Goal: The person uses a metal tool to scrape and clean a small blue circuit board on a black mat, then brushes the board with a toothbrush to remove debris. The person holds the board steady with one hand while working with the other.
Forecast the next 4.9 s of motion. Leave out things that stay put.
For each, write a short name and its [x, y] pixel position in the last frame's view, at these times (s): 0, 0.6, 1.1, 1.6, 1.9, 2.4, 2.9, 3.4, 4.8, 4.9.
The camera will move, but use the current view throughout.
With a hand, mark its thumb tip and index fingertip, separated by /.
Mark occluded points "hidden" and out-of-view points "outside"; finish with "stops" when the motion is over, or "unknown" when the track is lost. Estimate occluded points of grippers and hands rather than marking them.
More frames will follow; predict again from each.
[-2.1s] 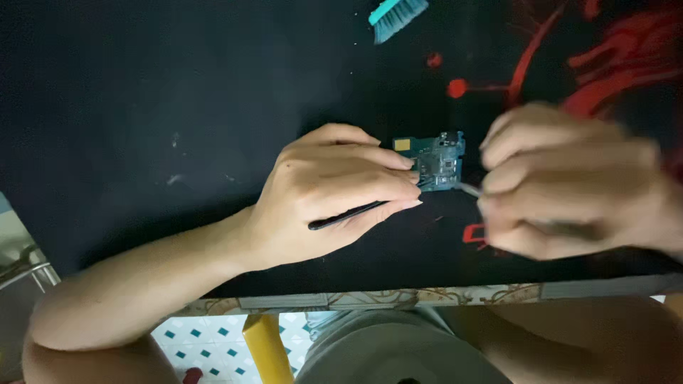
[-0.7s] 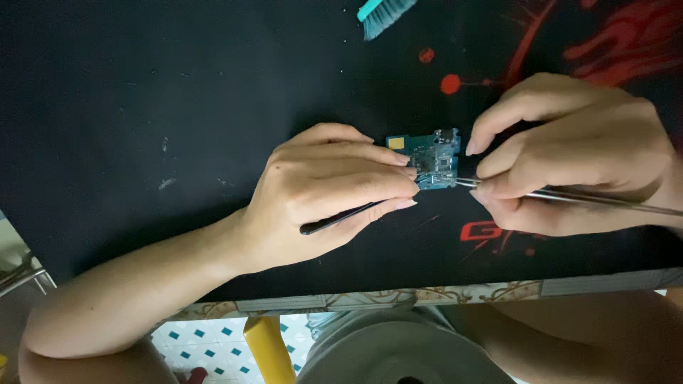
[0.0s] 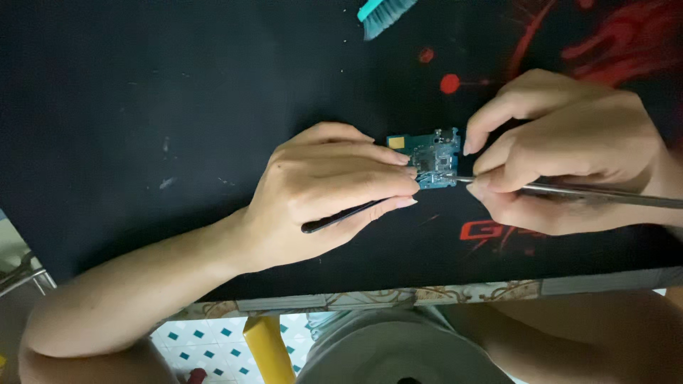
silver metal tweezers: [574, 192] [580, 187] [583, 181] [582, 179] [589, 203] [584, 206] [541, 252] [538, 228] [576, 216] [576, 216]
black tweezers: [352, 211] [349, 234] [353, 226] [359, 223] [352, 234] [346, 234] [347, 234] [346, 234] [353, 233] [353, 233]
left hand: [403, 199]/[415, 189] [412, 204]/[424, 207] [407, 194]/[435, 195] [411, 193]/[432, 189] [409, 203]/[427, 204] stops
right hand: [473, 189]/[493, 201] [483, 199]/[521, 199] [485, 202]/[505, 192] [486, 203]/[510, 196] [474, 201]/[514, 212] [466, 213]/[500, 211] [452, 211]/[500, 227] [456, 221]/[492, 225] [464, 221]/[498, 219] [459, 216]/[494, 219]

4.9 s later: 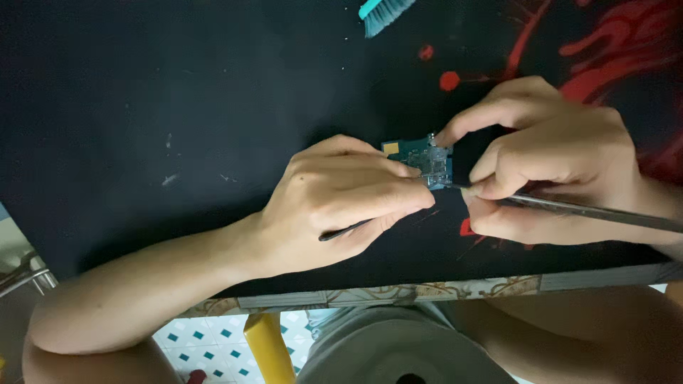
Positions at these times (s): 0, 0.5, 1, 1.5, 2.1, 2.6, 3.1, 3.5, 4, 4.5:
silver metal tweezers: [571, 209] [525, 228] [570, 209] [530, 225] [569, 217] [516, 257] [564, 220] [564, 222] [524, 229] [562, 224]
right hand: [457, 211]/[491, 213] [444, 217]/[489, 224] [455, 209]/[493, 211] [451, 215]/[489, 218] [453, 202]/[492, 219] [443, 208]/[485, 231] [457, 207]/[496, 218] [458, 217]/[489, 220] [450, 213]/[477, 221] [454, 207]/[493, 219]

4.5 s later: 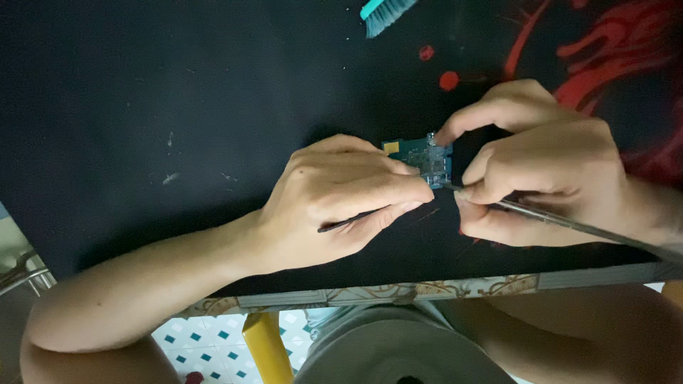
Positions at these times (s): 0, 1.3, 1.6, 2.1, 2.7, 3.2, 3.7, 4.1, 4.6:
blue circuit board: [423, 161] [413, 165] [386, 169] [386, 169] [383, 167] [383, 174] stops
silver metal tweezers: [557, 220] [588, 132] [562, 174] [534, 148] [493, 108] stops
black tweezers: [353, 219] [317, 202] [326, 165] [285, 148] [230, 125] stops
teal and white toothbrush: [386, 13] [386, 13] [386, 13] [386, 13] [524, 64] [502, 118] [486, 83] [517, 82] [529, 37]
left hand: [410, 194]/[422, 196] [396, 205]/[388, 188] [387, 185]/[380, 162] [254, 166]/[302, 139] [396, 209]/[387, 174] [398, 217]/[396, 174] [397, 220]/[390, 176] [397, 218]/[390, 178] [398, 216]/[391, 171]
right hand: [451, 205]/[489, 216] [519, 145]/[517, 124] [461, 146]/[466, 137] [584, 12]/outside [522, 80]/[492, 58] [463, 111]/[516, 116] [444, 57]/[505, 95] [468, 86]/[521, 106] [491, 19]/[537, 49]

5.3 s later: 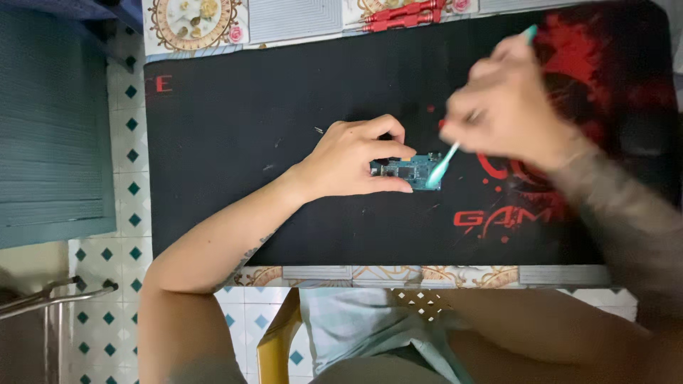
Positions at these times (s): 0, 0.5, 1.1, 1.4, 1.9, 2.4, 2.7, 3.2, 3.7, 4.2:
teal and white toothbrush: [476, 114] [479, 113] [477, 128] [492, 136] [480, 134] [465, 144] [495, 129] [464, 126] [456, 146] [450, 147]
left hand: [411, 189]/[408, 161] [411, 186]/[404, 159] [412, 189]/[404, 160] [411, 188]/[401, 159] [410, 189]/[404, 157] [412, 190]/[406, 158] [407, 175]/[408, 158] [397, 140]/[389, 132] [394, 197]/[396, 155] [395, 193]/[400, 158]
right hand: [447, 115]/[462, 127] [451, 98]/[473, 116] [444, 117]/[476, 139] [460, 131]/[491, 141] [445, 115]/[477, 138] [418, 124]/[452, 152] [439, 116]/[487, 134] [467, 105]/[514, 127] [472, 115]/[487, 135] [467, 117]/[481, 139]

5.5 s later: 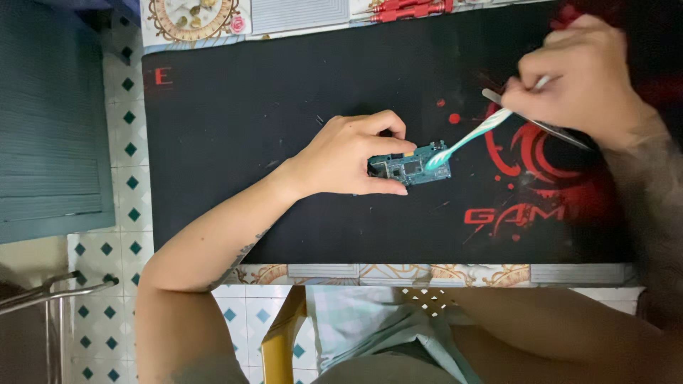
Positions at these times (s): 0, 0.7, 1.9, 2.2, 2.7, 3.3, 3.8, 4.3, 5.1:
silver metal tweezers: [537, 123] [537, 123] [510, 103] [510, 91] [615, 69] [535, 87] [502, 125] [477, 146] [467, 170]
teal and white toothbrush: [496, 118] [511, 128] [465, 123] [466, 123] [460, 108] [463, 106] [445, 96] [438, 96] [464, 102]
left hand: [404, 191]/[408, 155] [405, 191]/[408, 155] [404, 190]/[406, 154] [411, 152]/[402, 126] [387, 115]/[386, 111] [390, 117]/[390, 107] [391, 118]/[389, 108] [401, 121]/[403, 98] [408, 139]/[408, 125]
right hand: [512, 79]/[540, 93] [527, 90]/[558, 104] [510, 121]/[533, 102] [521, 96]/[532, 92] [570, 60]/[589, 62] [492, 103]/[521, 122] [463, 123]/[452, 113] [444, 144]/[437, 136] [426, 167]/[421, 161]

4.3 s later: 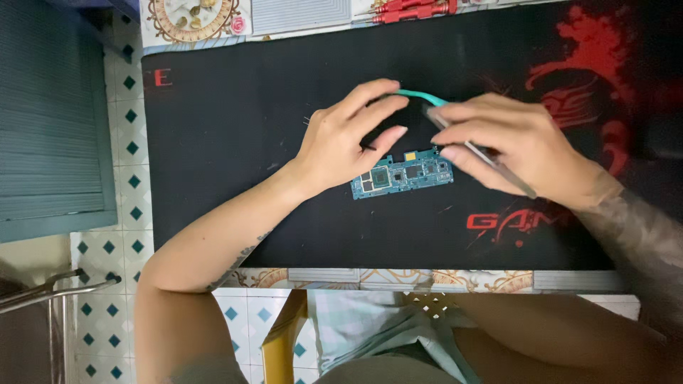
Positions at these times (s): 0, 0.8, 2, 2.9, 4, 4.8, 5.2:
silver metal tweezers: [480, 153] [470, 177] [471, 176] [481, 179] [483, 188] stops
teal and white toothbrush: [440, 101] [466, 108] stops
left hand: [402, 126]/[404, 102] [410, 144]/[410, 130] [410, 143]/[400, 140] [411, 149]/[408, 136] [408, 142]/[400, 153] [413, 153]/[413, 138] [409, 143]/[402, 150]
right hand: [446, 150]/[439, 141] [428, 173]/[422, 167] [430, 170]/[424, 163] [435, 169]/[431, 159] [434, 170]/[428, 168] [440, 157]/[431, 161] [432, 165]/[428, 163]

